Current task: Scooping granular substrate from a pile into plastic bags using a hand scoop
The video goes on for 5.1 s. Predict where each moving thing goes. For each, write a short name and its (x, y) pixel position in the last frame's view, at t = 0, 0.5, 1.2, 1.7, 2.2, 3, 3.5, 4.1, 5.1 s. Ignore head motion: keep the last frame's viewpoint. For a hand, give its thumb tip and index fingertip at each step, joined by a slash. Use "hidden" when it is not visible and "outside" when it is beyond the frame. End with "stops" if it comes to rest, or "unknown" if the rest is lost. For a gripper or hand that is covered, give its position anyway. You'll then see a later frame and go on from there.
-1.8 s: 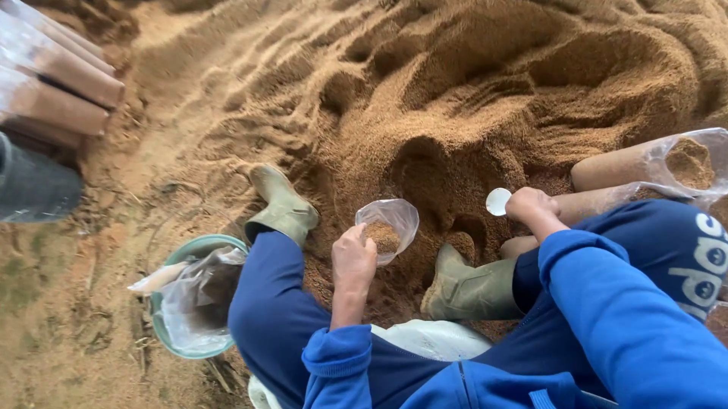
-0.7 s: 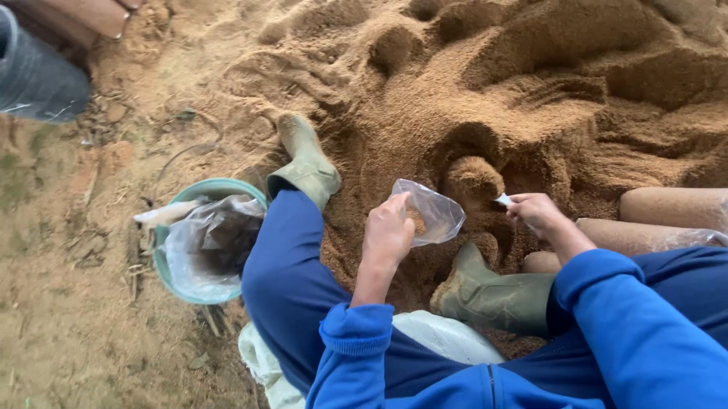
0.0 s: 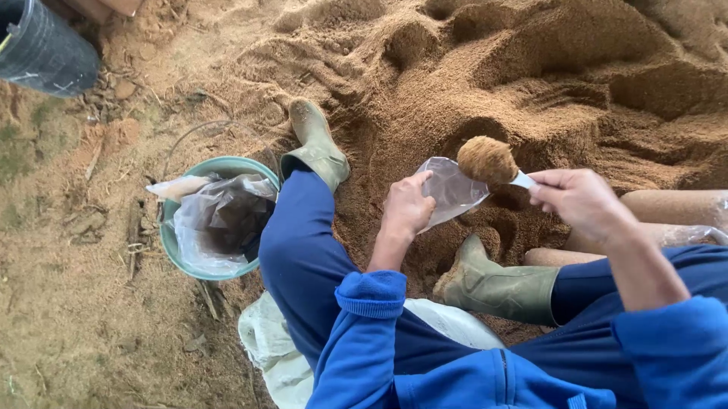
white plastic scoop: (507, 172) (472, 165) (498, 218) (489, 201) (513, 165) (473, 158) (508, 225) (480, 211) (508, 160)
clear plastic bag partly filled with substrate: (448, 193) (443, 197) (442, 192) (442, 191) (443, 193) (439, 194) (432, 200) (438, 191) (440, 192)
left hand: (424, 202)/(431, 173) (413, 199)/(423, 177) (413, 202)/(424, 191) (415, 199)/(427, 186) (412, 203)/(427, 192) (407, 199)/(422, 193) (397, 203)/(406, 189) (406, 199)/(415, 183) (412, 199)/(417, 175)
right hand: (531, 193)/(520, 185) (509, 181)/(503, 186) (512, 223)/(522, 229) (500, 211)/(499, 204) (536, 184)/(527, 178) (512, 175)/(506, 174) (526, 227)/(535, 236) (482, 208)/(490, 216) (532, 182)/(520, 172)

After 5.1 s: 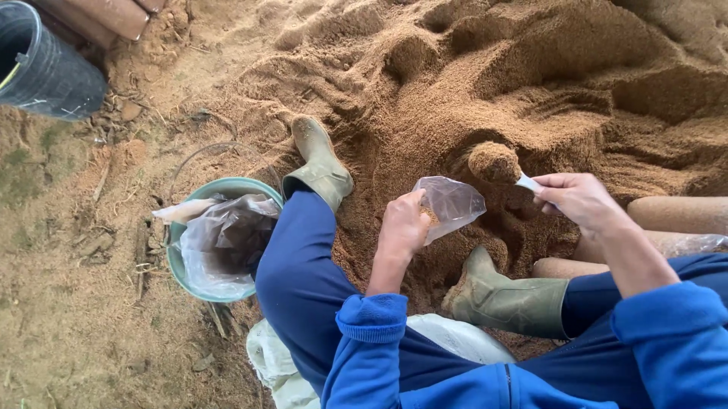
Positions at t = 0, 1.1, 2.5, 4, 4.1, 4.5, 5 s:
white plastic scoop: (513, 174) (520, 218) (504, 218) (434, 207) (429, 211) (427, 217) (425, 223)
clear plastic bag partly filled with substrate: (446, 208) (439, 210) (446, 211) (434, 210) (428, 210) (440, 223) (423, 224)
left hand: (418, 216)/(422, 191) (409, 214)/(423, 203) (420, 213)/(432, 201) (412, 216)/(413, 185) (410, 213)/(402, 181) (404, 221)/(406, 227) (397, 225)/(397, 230)
right hand: (538, 196)/(525, 185) (546, 233)/(551, 233) (506, 225)/(507, 216) (464, 207)/(464, 218) (447, 209)/(454, 218) (401, 220)/(405, 233) (441, 226)/(441, 227)

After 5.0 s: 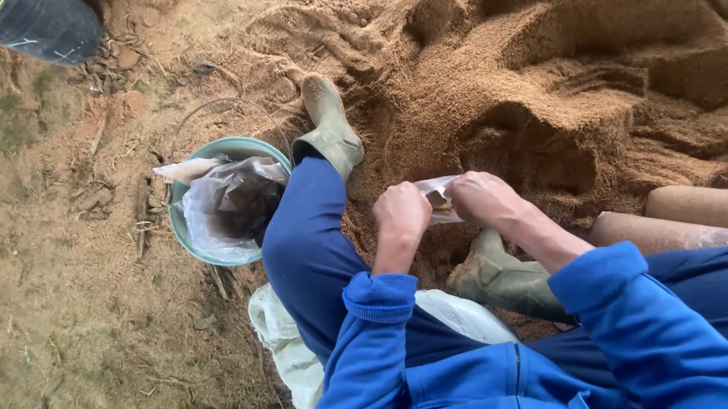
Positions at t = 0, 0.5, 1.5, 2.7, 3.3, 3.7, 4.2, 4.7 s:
white plastic scoop: (441, 199) (444, 200) (450, 204) (507, 205) (510, 179) (537, 150) (472, 172) (558, 176)
clear plastic bag partly filled with substrate: (439, 200) (445, 211) (446, 216) (459, 188) (457, 187) (459, 181) stops
left hand: (413, 199)/(411, 204) (415, 201)/(411, 207) (432, 221)/(414, 228) (434, 201)/(432, 217) (435, 199)/(433, 210) (439, 196)/(435, 208) (438, 195)/(432, 206) (433, 192)/(432, 201)
right hand: (458, 203)/(457, 204) (421, 233)/(422, 226) (485, 207)/(479, 217) (517, 211)/(516, 211) (525, 196)/(524, 191) (562, 173)/(551, 166) (512, 187)/(500, 179) (573, 196)/(575, 194)

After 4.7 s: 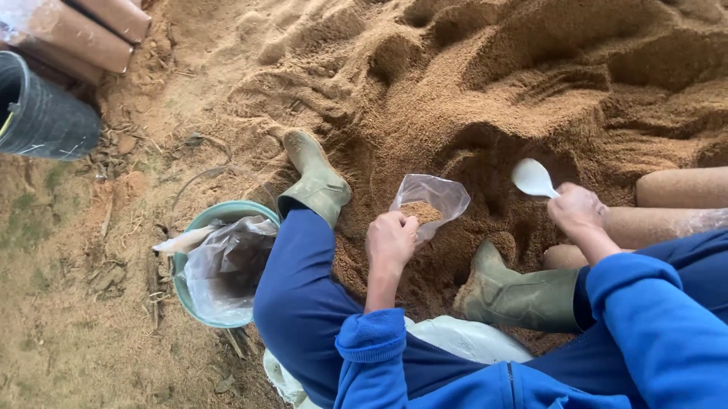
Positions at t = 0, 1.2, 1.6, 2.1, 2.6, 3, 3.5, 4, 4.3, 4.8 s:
white plastic scoop: (536, 181) (506, 188) (503, 165) (440, 198) (509, 208) (519, 222) (490, 216) (502, 178) (484, 174) (423, 223)
clear plastic bag partly filled with substrate: (430, 206) (432, 208) (431, 207) (428, 210) (430, 210) (429, 208) (433, 207) (434, 204) (431, 205) (418, 217)
left hand: (410, 222)/(413, 229) (417, 224)/(417, 232) (416, 225)/(415, 234) (411, 225)/(414, 231) (409, 229)/(411, 236) (410, 227)/(411, 236) (417, 225)/(417, 237) (418, 226)/(416, 237) (416, 225)/(410, 237) (406, 239)/(413, 241)
right hand: (553, 197)/(556, 195) (523, 204)/(518, 191) (531, 185)/(518, 171) (484, 205)/(471, 204) (533, 211)/(541, 215) (536, 228)/(552, 232) (495, 222)/(495, 214) (526, 195)/(518, 184) (513, 188)/(500, 181) (445, 212)/(450, 216)

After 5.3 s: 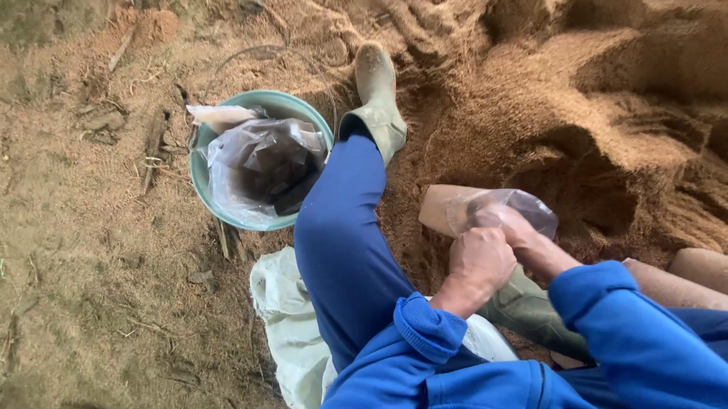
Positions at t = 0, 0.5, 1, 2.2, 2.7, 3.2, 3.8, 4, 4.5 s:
white plastic scoop: (479, 214) (487, 218) hidden (486, 262) (500, 263) (490, 259) (495, 252) (496, 258) (502, 255)
clear plastic bag partly filled with substrate: (480, 214) (475, 226) (484, 218) (510, 266) (504, 270) (508, 264) stops
left hand: (495, 248)/(494, 256) (496, 257)/(494, 264) (489, 243)/(485, 251) (495, 278)/(470, 280) (498, 250)/(481, 256) (487, 257)/(476, 257) (494, 255)/(477, 261) (493, 254)/(475, 257) (493, 256)/(477, 263)
right hand: (474, 221)/(469, 231) (505, 228)/(506, 228) (471, 222)/(472, 220) (505, 278)/(502, 279) (506, 266)/(510, 280) (510, 275)/(509, 285) (497, 259)/(496, 271) (511, 272)/(505, 279) (518, 273)/(519, 273)

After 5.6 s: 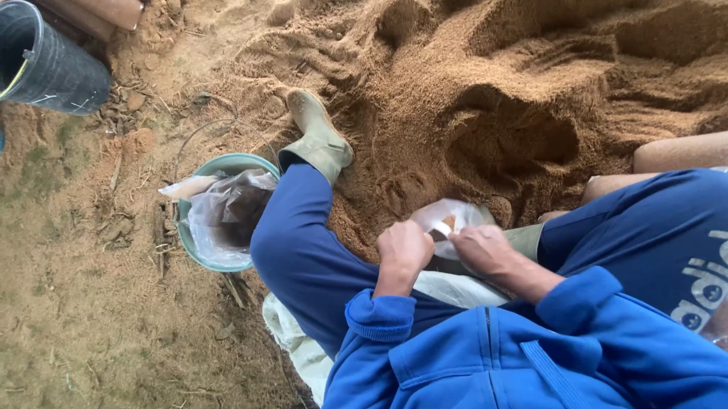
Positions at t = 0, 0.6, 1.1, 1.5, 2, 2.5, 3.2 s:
white plastic scoop: (442, 229) (433, 208) (426, 213) (429, 209) (436, 208) (485, 166) (481, 187)
clear plastic bag partly filled with substrate: (447, 226) (434, 215) (427, 213) (430, 209) (432, 212) (436, 206) (429, 207)
left hand: (419, 235)/(414, 242) (409, 212)/(404, 227) (404, 224)/(397, 235) (400, 218)/(395, 230) (410, 217)/(400, 229) (418, 208)/(403, 203) (451, 223)/(447, 230)
right hand: (459, 243)/(456, 246) (461, 222)/(453, 222) (442, 214)/(443, 226) (440, 211)/(449, 227) (465, 220)/(463, 227) (527, 173)/(519, 178) (491, 190)/(496, 195)

